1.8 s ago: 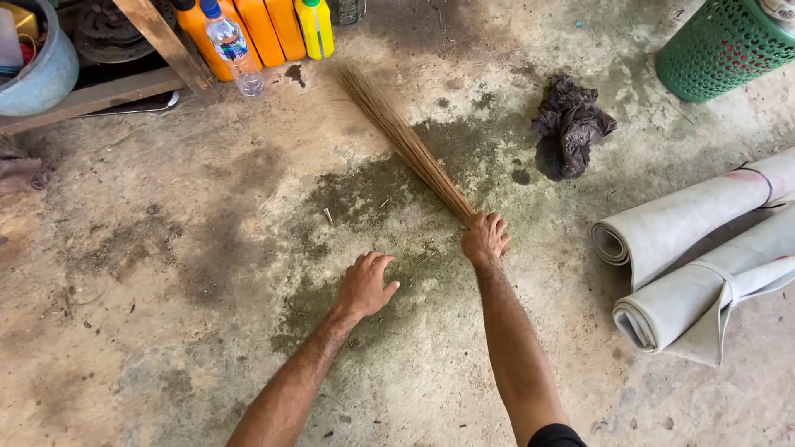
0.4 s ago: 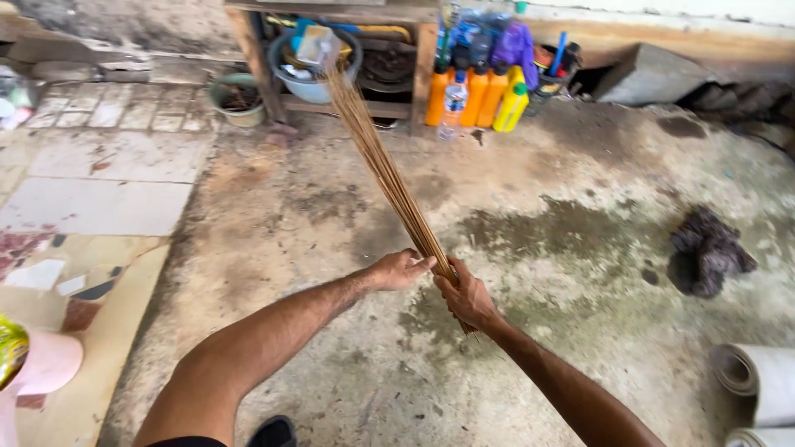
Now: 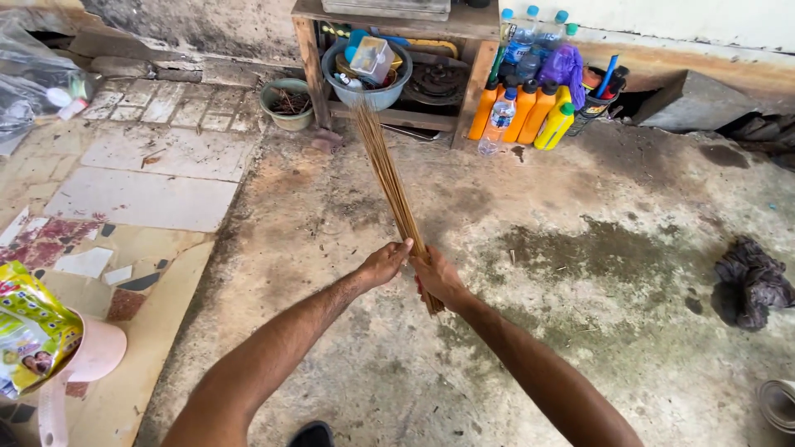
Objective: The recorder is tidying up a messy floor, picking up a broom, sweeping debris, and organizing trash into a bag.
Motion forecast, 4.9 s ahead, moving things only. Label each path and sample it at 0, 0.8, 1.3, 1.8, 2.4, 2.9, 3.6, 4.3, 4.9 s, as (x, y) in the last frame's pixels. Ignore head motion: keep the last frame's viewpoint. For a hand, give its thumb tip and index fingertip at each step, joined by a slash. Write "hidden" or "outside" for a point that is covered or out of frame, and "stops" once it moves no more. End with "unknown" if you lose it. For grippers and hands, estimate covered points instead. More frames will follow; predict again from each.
brown stick broom: (399, 209) (448, 250) (532, 264) (390, 243) (491, 256) (511, 259) (386, 238) (519, 262) (421, 237)
left hand: (413, 243)/(405, 258) (422, 288)/(414, 282) (453, 301)/(445, 296) (393, 268)/(392, 281) (446, 292)/(443, 293) (471, 301)/(466, 304) (389, 271)/(395, 286) (458, 308)/(457, 306) (430, 284)/(436, 298)
right hand: (414, 259)/(417, 256) (447, 297)/(459, 284) (514, 307)/(534, 299) (393, 286)/(402, 269) (480, 297)/(488, 292) (495, 304)/(512, 292) (391, 275)/(392, 272) (500, 303)/(511, 299) (436, 300)/(448, 281)

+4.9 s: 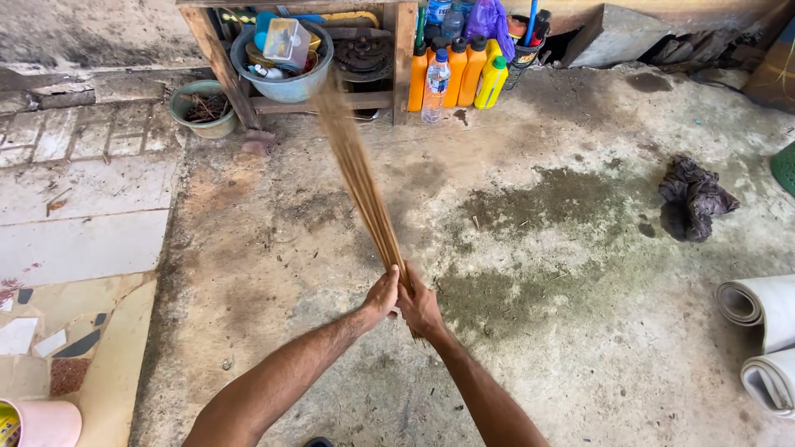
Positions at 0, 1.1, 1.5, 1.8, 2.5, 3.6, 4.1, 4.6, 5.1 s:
brown stick broom: (376, 221) (492, 236) (454, 220) (397, 236) (509, 262) (486, 224) (502, 225) (438, 250) (537, 268)
left hand: (396, 268)/(405, 279) (486, 273)/(484, 280) (469, 265)/(473, 273) (423, 272)/(428, 277) (504, 313)/(506, 321) (482, 272)/(481, 271) (477, 260)/(471, 264) (448, 285)/(457, 303) (505, 307)/(500, 308)
right hand: (405, 282)/(413, 260) (492, 275)/(493, 270) (468, 269)/(480, 252) (434, 281)/(435, 266) (507, 313)/(503, 307) (489, 268)/(492, 261) (501, 268)/(505, 261) (459, 302)/(463, 288) (525, 315)/(536, 311)

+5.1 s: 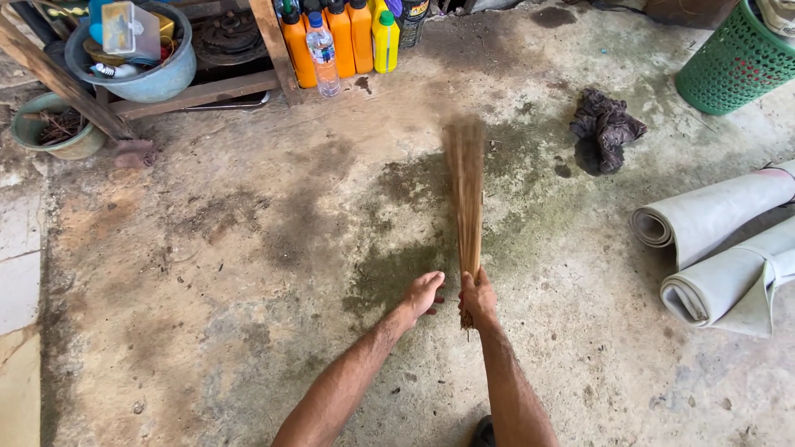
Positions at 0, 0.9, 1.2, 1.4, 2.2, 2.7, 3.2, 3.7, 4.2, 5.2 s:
brown stick broom: (468, 223) (327, 192) (288, 214) (265, 233) (155, 345) (225, 293) (299, 243) (153, 329) (218, 276) (243, 240)
left hand: (440, 272)/(439, 273) (337, 248)/(351, 249) (320, 266)/(331, 269) (303, 275)/(314, 276) (208, 367)/(223, 368) (258, 340)/(269, 340) (302, 296)/(309, 299) (203, 363)/(212, 366) (245, 320)/(258, 322) (257, 283)/(260, 282)
right hand: (465, 274)/(476, 266) (351, 252)/(360, 230) (325, 273)/(332, 249) (306, 283)/(309, 259) (211, 373)/(206, 352) (263, 348)/(263, 334) (303, 300)/(309, 289) (207, 369)/(209, 345) (250, 323)/(252, 310) (264, 280)/(264, 270)

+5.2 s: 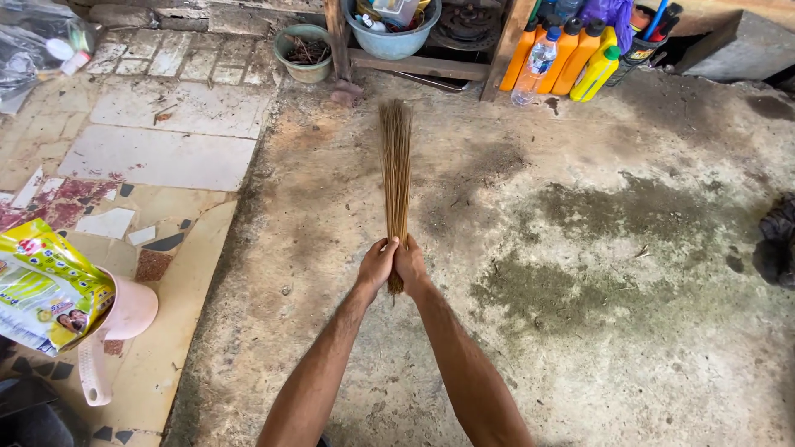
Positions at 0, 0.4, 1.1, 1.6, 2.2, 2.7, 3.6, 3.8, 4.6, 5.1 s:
brown stick broom: (396, 199) (468, 206) (393, 220) (387, 244) (504, 232) (409, 217) (519, 223) (545, 226) (396, 220) (518, 226)
left hand: (395, 238)/(389, 239) (449, 241)/(449, 241) (396, 250)/(396, 256) (398, 289)/(394, 288) (485, 279)/(482, 282) (425, 260)/(423, 266) (490, 281)/(486, 280) (496, 283)/(490, 281) (389, 257)/(404, 269) (458, 277)/(458, 275)
right hand: (398, 239)/(397, 231) (453, 235)/(449, 233) (401, 272)/(403, 261) (399, 300)/(403, 288) (485, 277)/(488, 274) (429, 265)/(438, 249) (507, 273)/(507, 273) (530, 270)/(530, 269) (407, 269)/(406, 260) (506, 276)/(509, 270)

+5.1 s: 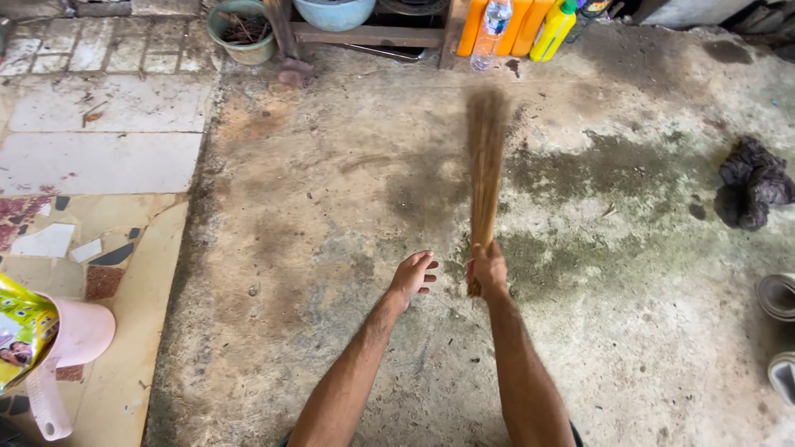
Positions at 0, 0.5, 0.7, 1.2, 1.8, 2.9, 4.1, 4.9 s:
brown stick broom: (484, 195) (454, 196) (362, 210) (371, 238) (526, 215) (448, 221) (356, 213) (445, 193)
left hand: (428, 254)/(429, 251) (422, 240)/(420, 240) (377, 245)/(381, 252) (393, 280)/(390, 280) (460, 281)/(454, 278) (434, 273)/(433, 269) (365, 244)/(372, 248) (414, 254)/(413, 253)
right hand: (476, 247)/(479, 240) (449, 254)/(452, 247) (390, 272)/(393, 265) (399, 294)/(400, 291) (512, 268)/(513, 272) (455, 275)/(458, 281) (377, 255)/(375, 254) (448, 245)/(445, 251)

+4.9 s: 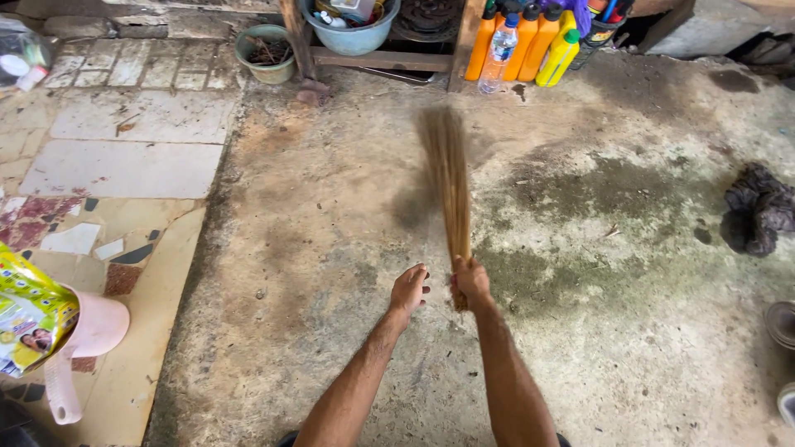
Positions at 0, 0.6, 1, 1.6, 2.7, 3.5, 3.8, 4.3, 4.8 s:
brown stick broom: (456, 209) (490, 210) (370, 219) (458, 189) (415, 219) (557, 214) (441, 221) (336, 234) (456, 205)
left hand: (423, 268)/(423, 266) (437, 263)/(438, 261) (372, 256)/(386, 258) (419, 252)/(420, 250) (417, 255)/(415, 255) (459, 267)/(455, 264) (419, 257)/(417, 254) (344, 272)/(348, 272) (398, 269)/(399, 266)
right hand: (457, 259)/(455, 265) (487, 254)/(483, 255) (385, 255)/(379, 259) (458, 233)/(455, 239) (434, 260)/(426, 264) (530, 252)/(524, 255) (444, 264)/(440, 265) (357, 277)/(353, 283) (449, 256)/(449, 260)

